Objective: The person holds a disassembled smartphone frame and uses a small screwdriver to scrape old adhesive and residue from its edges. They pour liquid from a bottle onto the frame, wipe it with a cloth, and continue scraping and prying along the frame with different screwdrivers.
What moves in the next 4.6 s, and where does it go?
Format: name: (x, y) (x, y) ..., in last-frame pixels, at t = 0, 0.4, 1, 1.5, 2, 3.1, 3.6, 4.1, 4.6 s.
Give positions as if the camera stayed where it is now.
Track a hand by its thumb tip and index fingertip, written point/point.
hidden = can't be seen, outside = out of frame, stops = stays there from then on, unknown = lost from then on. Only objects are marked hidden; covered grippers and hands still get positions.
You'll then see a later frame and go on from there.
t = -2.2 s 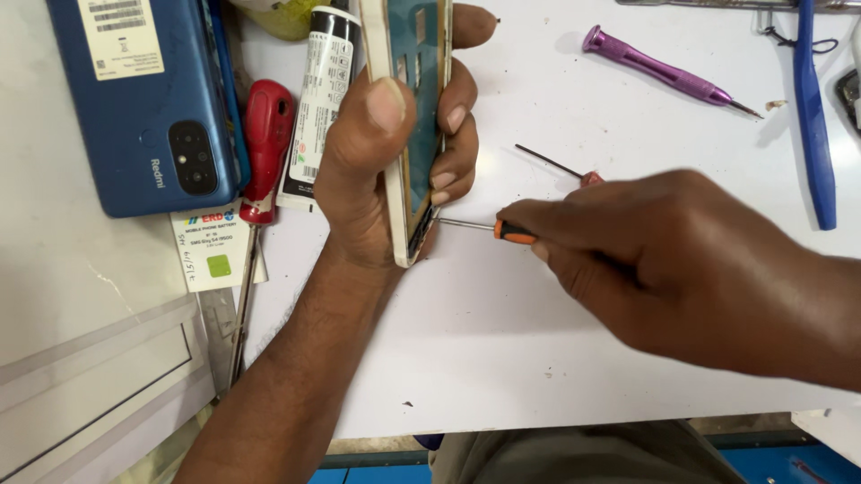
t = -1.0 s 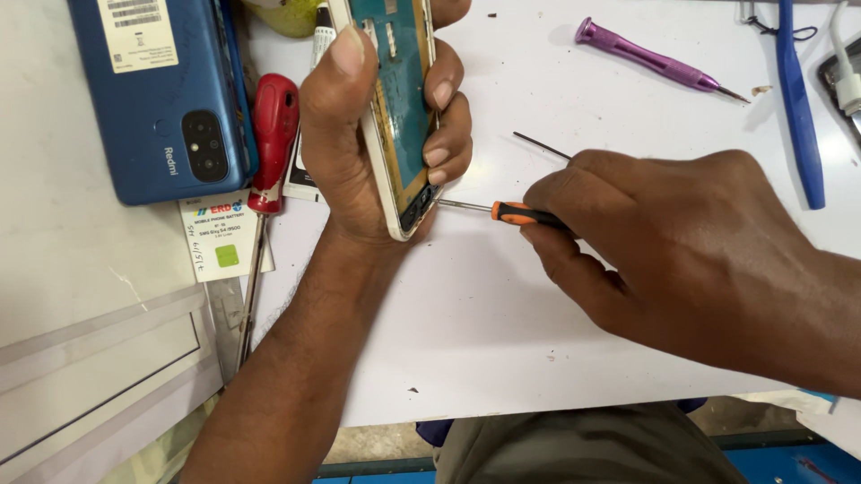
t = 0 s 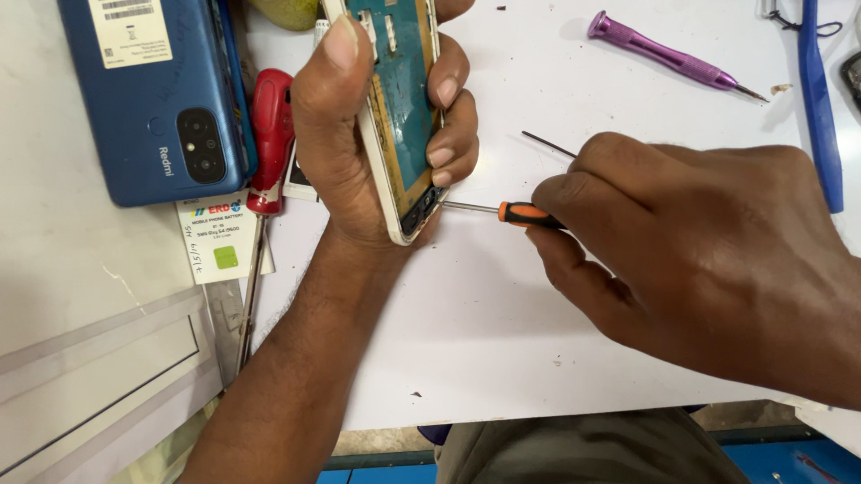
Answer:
disassembled smartphone frame: (397, 91) (390, 90) (379, 82) (407, 70) (428, 61) (418, 72) (416, 70) (529, 60) (430, 55)
orange and black screwdriver: (549, 218) (530, 219) (670, 142) (765, 58) outside outside stops
small red screwdriver: (569, 153) (569, 153) (569, 153) (569, 153) (569, 153) (691, 225) (632, 227) (814, 108) (805, 87)
left hand: (321, 41)/(458, 27) (295, 29)/(447, 32) (254, 22)/outside outside outside (291, 17)/outside (299, 25)/outside (597, 148)/outside (473, 21)/outside
right hand: (545, 245)/(559, 212) (552, 244)/(553, 219) (642, 144)/(653, 126) (732, 64)/(759, 33) outside (692, 235)/(732, 178) (630, 246)/(663, 197) (824, 105)/(860, 71) (827, 93)/(849, 64)

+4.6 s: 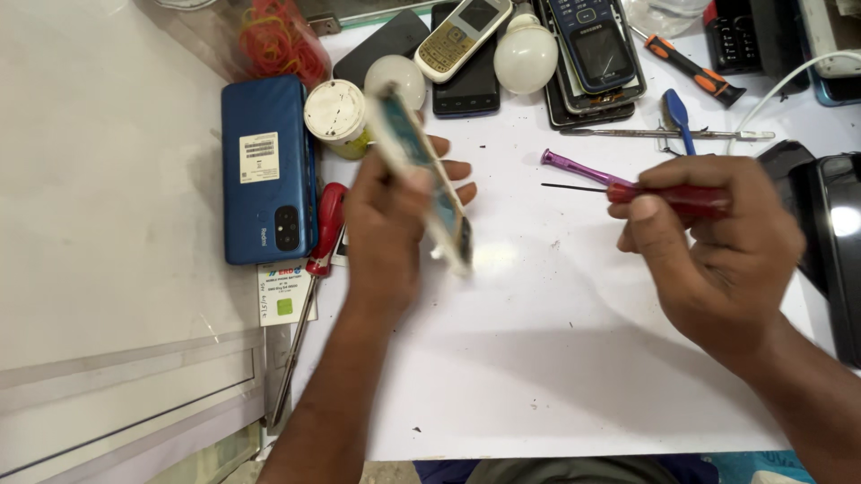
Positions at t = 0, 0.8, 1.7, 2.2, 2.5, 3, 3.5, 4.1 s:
disassembled smartphone frame: (421, 177) (443, 184) (419, 163) (425, 164) (425, 164) (424, 164) (429, 166) (457, 195)
small red screwdriver: (632, 195) (585, 200) (585, 194) (534, 271) (538, 272) (539, 273) (535, 266) (505, 285)
left hand: (437, 164)/(421, 125) (369, 165)/(459, 124) (352, 158)/(461, 130) (363, 169)/(466, 143) (365, 170)/(467, 144) (368, 168)/(468, 138) (373, 170)/(470, 139) (439, 208)/(485, 179)
right hand: (647, 199)/(659, 183) (560, 264)/(553, 242) (588, 212)/(589, 194) (527, 279)/(515, 261) (527, 279)/(516, 262) (524, 282)/(513, 264) (529, 273)/(512, 256) (520, 278)/(503, 293)

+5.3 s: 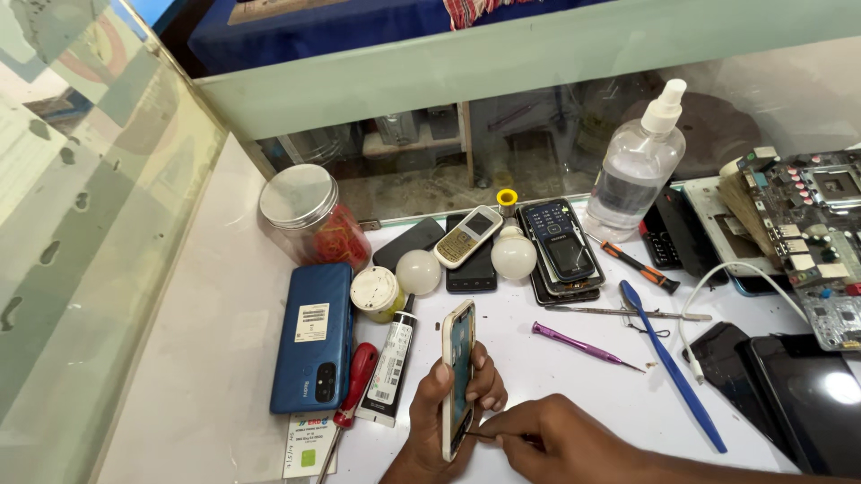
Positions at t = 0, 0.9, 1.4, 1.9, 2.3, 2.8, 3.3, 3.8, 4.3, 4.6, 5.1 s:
disassembled smartphone frame: (459, 379) (470, 381) (467, 379) (464, 375) (460, 376) (455, 375) (453, 377) (440, 368) (438, 366) stops
small red screwdriver: (511, 441) (516, 450) (484, 436) (475, 430) (501, 442) (488, 436) (480, 435) (472, 434) (484, 438) (465, 441) (463, 436)
left hand: (441, 365)/(481, 364) (458, 368)/(490, 368) (456, 369)/(488, 365) (448, 363)/(483, 361) (441, 359)/(484, 362) (439, 361)/(477, 361) (439, 376)/(476, 364) (411, 352)/(469, 360) (411, 357)/(466, 362) (409, 360)/(462, 371) (403, 350)/(460, 366)
right hand: (513, 448)/(490, 447) (520, 468)/(494, 458) (510, 445)/(488, 444) (527, 469)/(492, 426) (514, 464)/(483, 454) (506, 440)/(478, 440) (515, 452)/(490, 452) (519, 462)/(479, 434) (496, 441)/(471, 443) (508, 460)/(492, 471) (523, 468)/(478, 431)

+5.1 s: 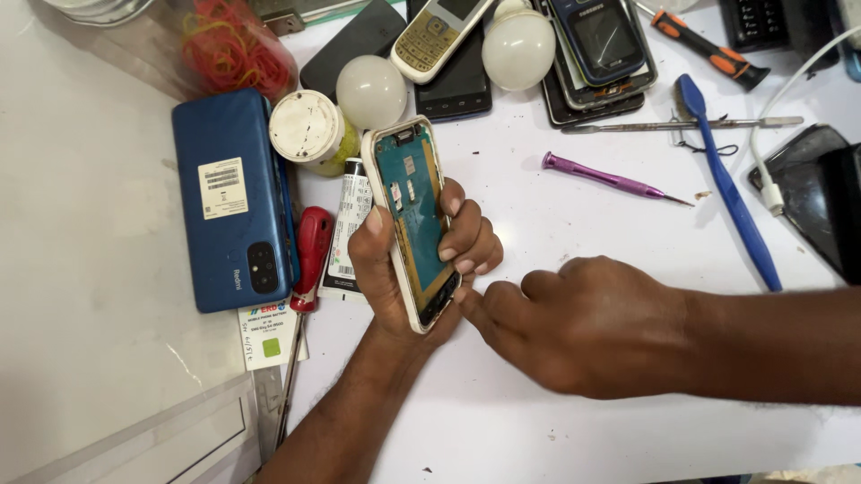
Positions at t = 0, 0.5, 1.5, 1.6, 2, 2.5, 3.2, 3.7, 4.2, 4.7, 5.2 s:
disassembled smartphone frame: (413, 222) (408, 224) (439, 213) (447, 219) (469, 232) (480, 239) (484, 246) stops
orange and black screwdriver: (702, 43) (702, 43) (694, 30) (688, 33) (703, 42) (675, 169) (653, 192) (648, 193) (624, 183) (637, 150) (698, 211)
small red screwdriver: (459, 304) (458, 302) (615, 151) stops
left hand: (364, 212)/(451, 222) (357, 209)/(451, 207) (358, 185)/(471, 153) (365, 186)/(483, 157) (427, 203)/(508, 180) (508, 262)/(518, 195) (501, 285)/(526, 222) (506, 284)/(526, 222) (519, 279)/(528, 231) (518, 277)/(528, 227) (525, 277)/(531, 226)
right hand: (536, 332)/(479, 297) (511, 344)/(464, 304) (698, 40)/(697, 8) (697, 44)/(695, 16) (707, 46)/(699, 10) (686, 193)/(689, 117) (613, 212)/(617, 179) (599, 214)/(606, 175) (579, 205)/(590, 177) (633, 150)/(604, 151) (649, 218)/(669, 178)

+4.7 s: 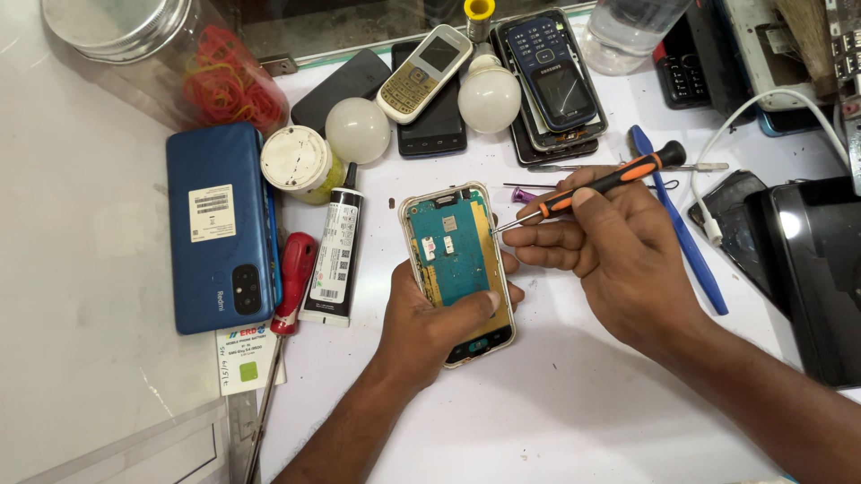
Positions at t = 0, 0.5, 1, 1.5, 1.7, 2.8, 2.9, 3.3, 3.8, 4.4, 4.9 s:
disassembled smartphone frame: (457, 273) (458, 272) (448, 265) (448, 266) (446, 266) (446, 269) (448, 268) (451, 267) (450, 249) (496, 235) (440, 241)
orange and black screwdriver: (592, 190) (639, 242) (604, 260) (549, 310) (594, 224) (590, 213) (585, 211) (625, 242) (647, 206) (641, 199) (650, 206)
left hand: (489, 300)/(498, 255) (495, 300)/(501, 254) (467, 308)/(485, 229) (473, 299)/(484, 241) (473, 295)/(480, 241) (484, 291)/(488, 247) (488, 290)/(487, 241) (481, 297)/(487, 230) (423, 235)/(439, 218) (487, 294)/(476, 239) (479, 302)/(485, 233)
right hand: (586, 189)/(563, 189) (598, 246)/(612, 213) (568, 266)/(576, 240) (521, 296)/(537, 276) (570, 234)/(567, 217) (575, 222)/(565, 212) (576, 213)/(564, 210) (591, 243)/(592, 215) (630, 212)/(609, 213) (625, 210)/(597, 209) (620, 219)/(619, 204)

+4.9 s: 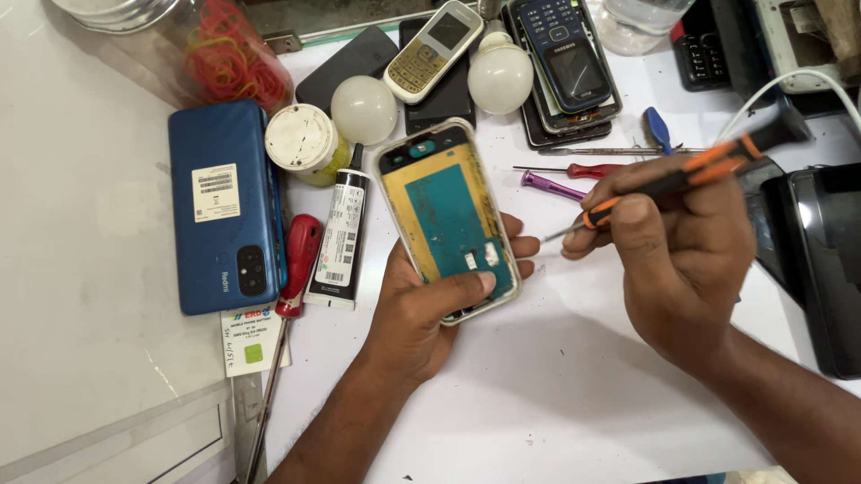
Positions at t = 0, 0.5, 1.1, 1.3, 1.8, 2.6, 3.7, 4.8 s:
disassembled smartphone frame: (447, 222) (444, 219) (438, 224) (439, 226) (428, 223) (423, 225) (422, 222) (368, 208)
orange and black screwdriver: (666, 186) (618, 261) (608, 217) (609, 196) (620, 254) (589, 240) (586, 237) (505, 241)
left hand: (486, 284)/(493, 215) (484, 305)/(487, 190) (486, 291)/(483, 197) (486, 289)/(483, 197) (462, 280)/(467, 186) (449, 280)/(461, 188) (444, 261)/(457, 191) (307, 205)/(406, 169)
right hand: (634, 199)/(633, 184) (572, 253)/(603, 226) (580, 222)/(590, 197) (591, 200)/(577, 187) (583, 252)/(607, 228) (558, 249)/(573, 225) (559, 250)/(563, 229) (491, 257)/(519, 239)

